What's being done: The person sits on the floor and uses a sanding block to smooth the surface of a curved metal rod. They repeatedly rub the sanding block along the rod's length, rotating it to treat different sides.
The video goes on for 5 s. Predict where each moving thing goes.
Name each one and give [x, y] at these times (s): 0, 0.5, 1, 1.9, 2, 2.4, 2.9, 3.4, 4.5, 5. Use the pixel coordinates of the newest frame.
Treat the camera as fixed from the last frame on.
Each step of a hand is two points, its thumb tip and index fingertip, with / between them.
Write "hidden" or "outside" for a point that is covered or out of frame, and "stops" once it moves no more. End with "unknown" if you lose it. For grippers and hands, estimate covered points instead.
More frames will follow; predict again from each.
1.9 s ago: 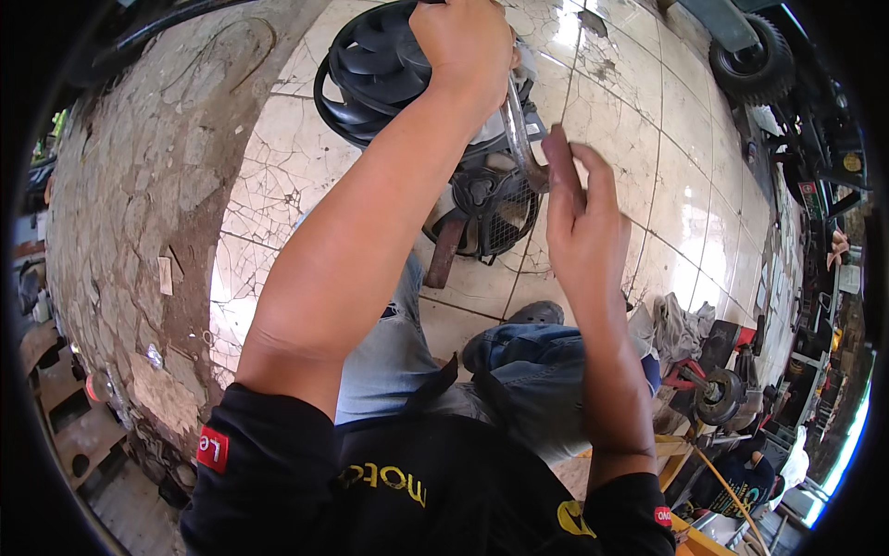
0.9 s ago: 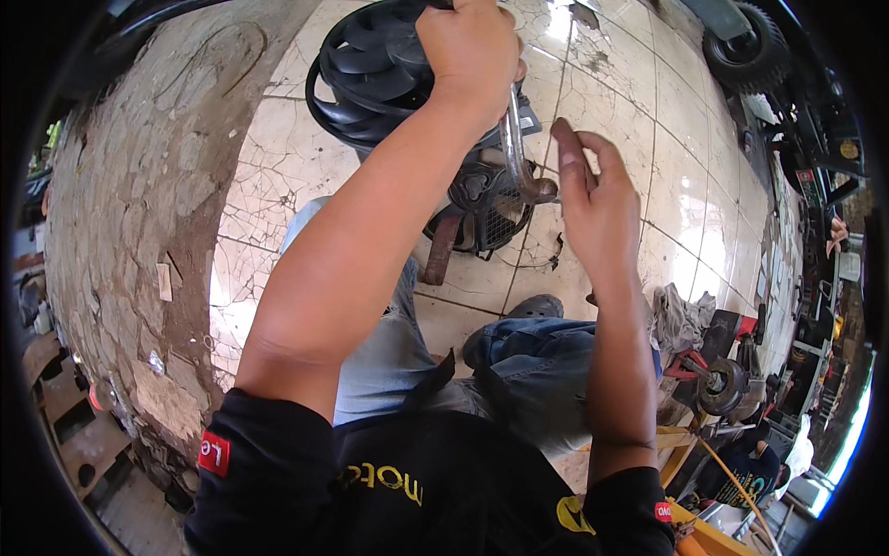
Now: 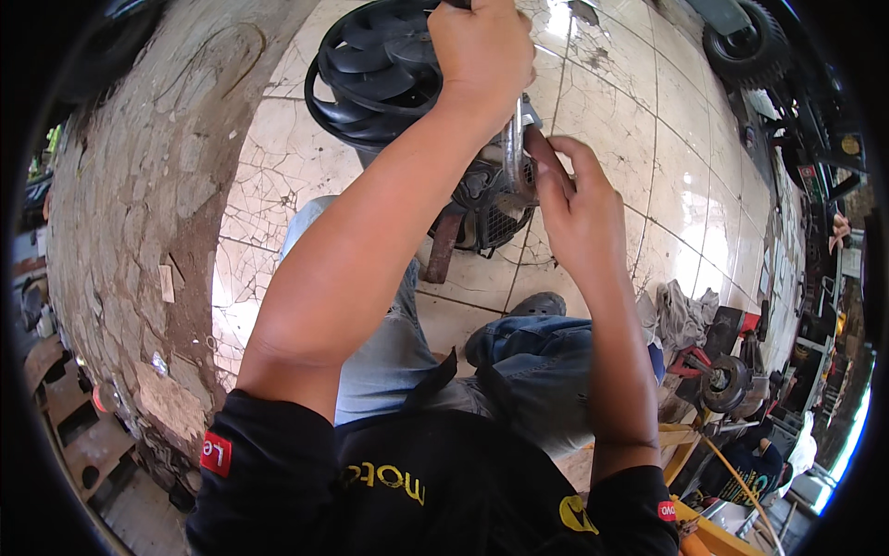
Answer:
curved metal rod: [514, 125] [526, 140] [519, 126] [516, 131] [514, 133] [517, 134] [495, 106] [497, 114] [499, 115] [513, 121]
reddish-brown sandpaper block: [547, 158] [570, 172] [548, 166] [552, 166] [550, 161] [567, 151] [567, 171] [560, 155] [544, 176] [562, 152]
left hand: outside/[524, 30] outside/[534, 40] outside/[522, 32] outside/[517, 36] outside/[518, 39] outside/[526, 36] outside/[462, 12] outside/[472, 25] outside/[480, 24] outside/[505, 23]
right hand: [550, 173]/[560, 149] [568, 188]/[575, 163] [556, 178]/[560, 156] [557, 180]/[566, 153] [556, 177]/[566, 150] [565, 168]/[572, 146] [572, 177]/[573, 160] [560, 169]/[567, 151] [549, 184]/[551, 166] [562, 155]/[564, 142]

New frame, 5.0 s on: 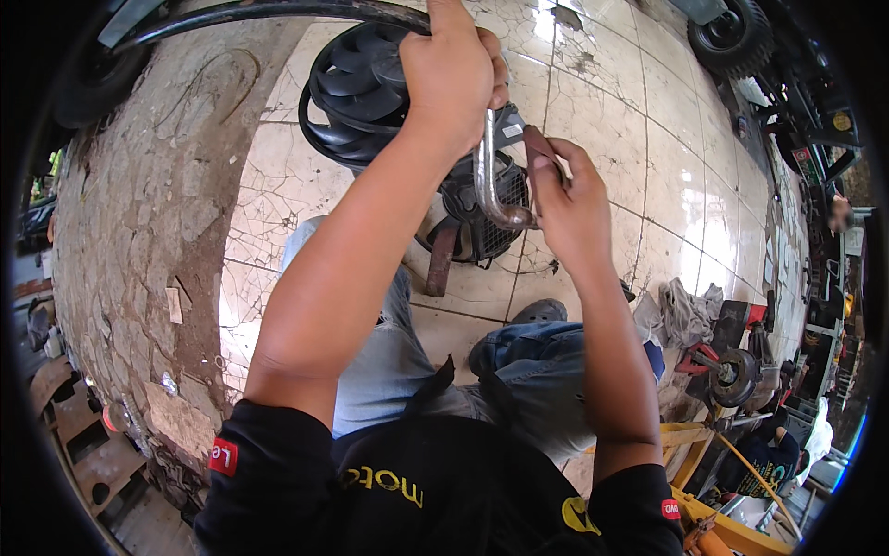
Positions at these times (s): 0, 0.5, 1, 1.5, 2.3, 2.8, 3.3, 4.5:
curved metal rod: [485, 132] [477, 124] [463, 113] [383, 93] [415, 104] [419, 107] [394, 99] [434, 109]
reddish-brown sandpaper block: [539, 157] [518, 181] [564, 156] [578, 166] [527, 164] [551, 150] [588, 170] [554, 161]
left hand: outside/[467, 39] outside/[450, 39] outside/[420, 21] [321, 10]/[330, 22] [333, 2]/[361, 26] [338, 4]/[361, 27] [312, 10]/[341, 28] [344, 5]/[374, 29]
right hand: [538, 160]/[541, 147] [535, 181]/[539, 165] [564, 161]/[566, 150] [590, 172]/[586, 145] [533, 185]/[546, 149] [557, 161]/[563, 134] [594, 179]/[602, 146] [558, 172]/[567, 141]

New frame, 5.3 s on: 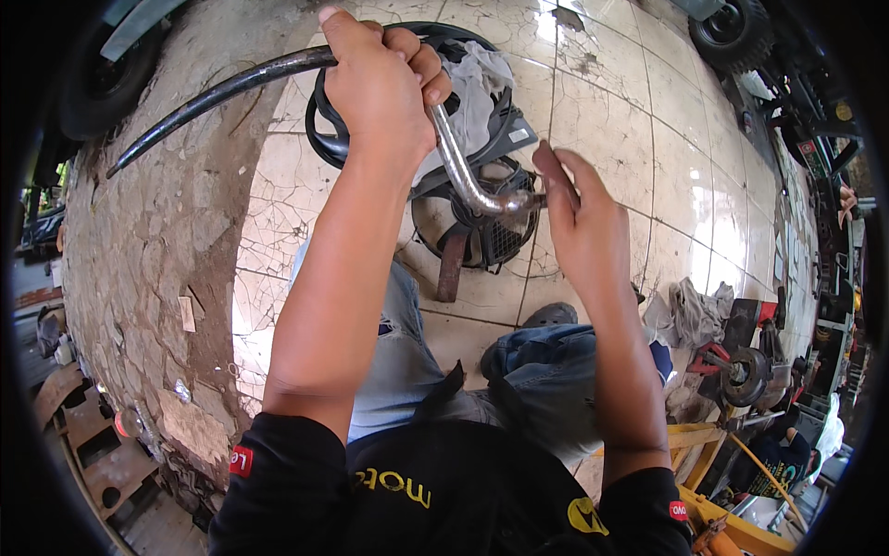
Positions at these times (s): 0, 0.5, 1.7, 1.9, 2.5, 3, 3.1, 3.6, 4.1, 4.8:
curved metal rod: [443, 129] [442, 134] [380, 118] [379, 117] [385, 118] [420, 122] [429, 123] [428, 123] [426, 124] [416, 119]
reddish-brown sandpaper block: [553, 174] [546, 184] [589, 200] [589, 198] [597, 176] [541, 172] [535, 167] [531, 169] [561, 170] [532, 162]
left hand: [337, 9]/[379, 44] [350, 7]/[385, 42] [287, 29]/[317, 52] [286, 31]/[317, 52] [287, 33]/[317, 52] [301, 32]/[340, 53] [299, 28]/[346, 53] unknown
right hand: [557, 179]/[560, 152] [549, 189]/[554, 161] [613, 188]/[598, 156] [610, 192]/[600, 167] [608, 187]/[596, 165] [549, 197]/[555, 156] [545, 194]/[548, 155] [538, 191]/[537, 157] [578, 175]/[563, 159] [548, 185]/[544, 159]

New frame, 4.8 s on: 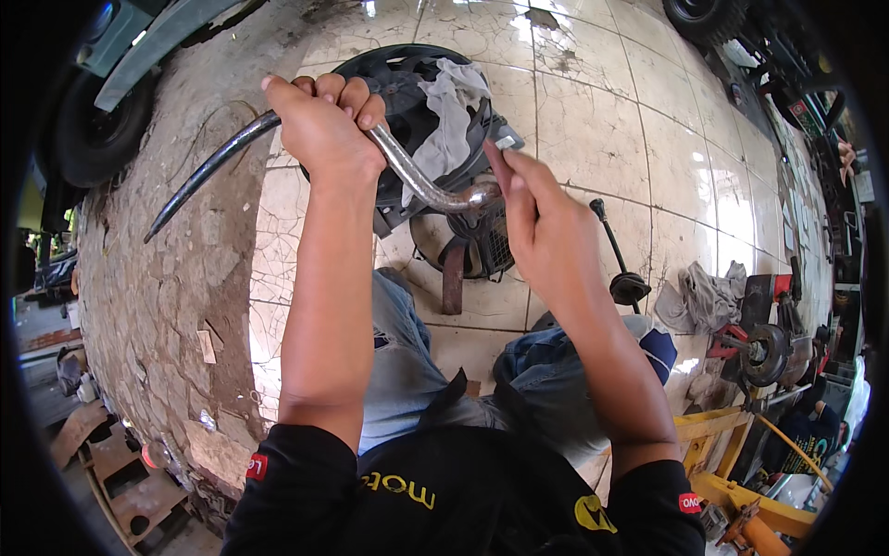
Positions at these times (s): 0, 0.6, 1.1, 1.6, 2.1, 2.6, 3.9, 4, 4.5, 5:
curved metal rod: [388, 145] [385, 149] [400, 154] [405, 162] [407, 162] [402, 150] [368, 144] [363, 143] [390, 150] [387, 147]
reddish-brown sandpaper block: [500, 170] [497, 184] [499, 180] [482, 182] [490, 182] [500, 174] [547, 196] [530, 199] [504, 190] [497, 185]
left hand: [276, 75]/[310, 94] [268, 73]/[308, 92] [276, 71]/[321, 93] [277, 56]/[328, 85] [286, 59]/[332, 86] [297, 71]/[328, 90] [269, 69]/[297, 103] [266, 72]/[295, 106] [276, 71]/[312, 93] [288, 80]/[314, 94]
right hand: [518, 189]/[512, 164] [511, 200]/[512, 170] [518, 200]/[514, 169] [504, 205]/[499, 178] [510, 204]/[505, 177] [512, 198]/[512, 168] [545, 214]/[560, 164] [531, 221]/[545, 173] [511, 218]/[515, 176] [509, 215]/[509, 173]

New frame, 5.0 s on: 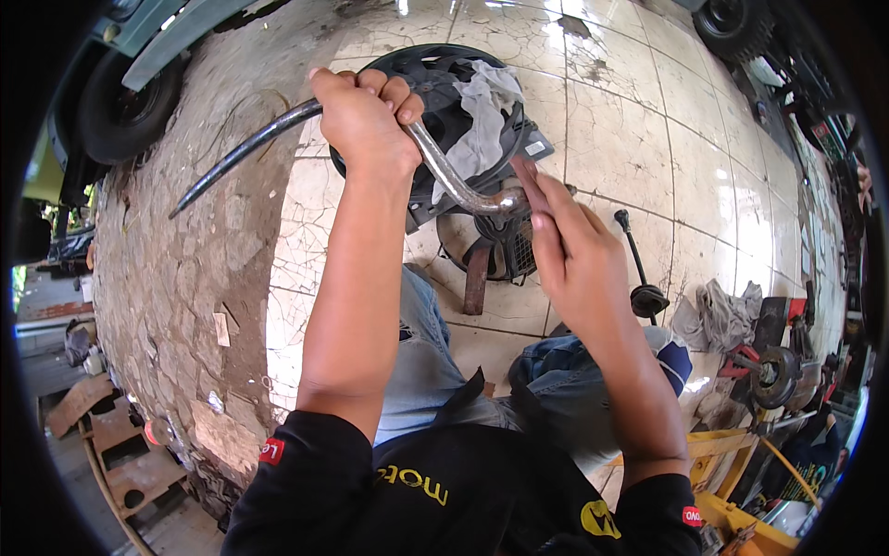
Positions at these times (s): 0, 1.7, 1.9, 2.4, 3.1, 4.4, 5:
curved metal rod: [424, 143] [405, 148] [398, 138] [399, 138] [404, 137] [442, 140] [444, 141]
reddish-brown sandpaper block: [532, 188] [571, 186] [586, 182] [591, 182] [586, 189] [542, 188] [572, 183]
left hand: [328, 70]/[354, 85] [319, 87]/[343, 98] [323, 78]/[341, 89] [317, 74]/[342, 86] [321, 76]/[345, 88] [341, 79]/[373, 90] [330, 76]/[378, 89]
right hand: [542, 218]/[544, 177] [565, 212]/[580, 183] [584, 208]/[596, 182] [596, 207]/[602, 185] [583, 212]/[603, 200] [541, 224]/[536, 176] [500, 231]/[531, 162]

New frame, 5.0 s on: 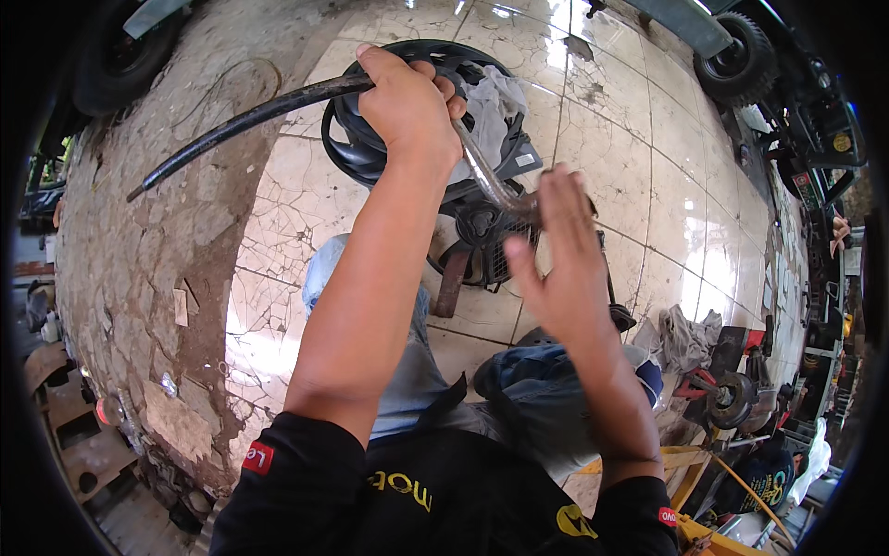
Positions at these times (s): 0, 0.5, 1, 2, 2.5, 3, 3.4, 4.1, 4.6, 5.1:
curved metal rod: [465, 142] [459, 145] [447, 142] [467, 147] [462, 145] [451, 142] [459, 147] [423, 132] [452, 145] [508, 164]
reddish-brown sandpaper block: [585, 204] [557, 206] [571, 212] [552, 195] [551, 192] [590, 199] [596, 212] [606, 237] [633, 241] [673, 241]
left hand: [360, 51]/[408, 75] [365, 47]/[404, 78] [370, 48]/[394, 73] [375, 48]/[412, 79] [373, 46]/[406, 76] [373, 47]/[398, 72] [378, 44]/[406, 74] [343, 40]/[370, 60] [405, 80]/[426, 101] [504, 128]/[515, 136]
right hand: [509, 240]/[547, 178] [548, 237]/[555, 179] [576, 244]/[564, 204] [523, 227]/[533, 191] [525, 227]/[540, 190] [586, 209]/[588, 184] [525, 221]/[538, 192] [650, 198]/[604, 187] [632, 213]/[626, 188] [658, 210]/[665, 196]

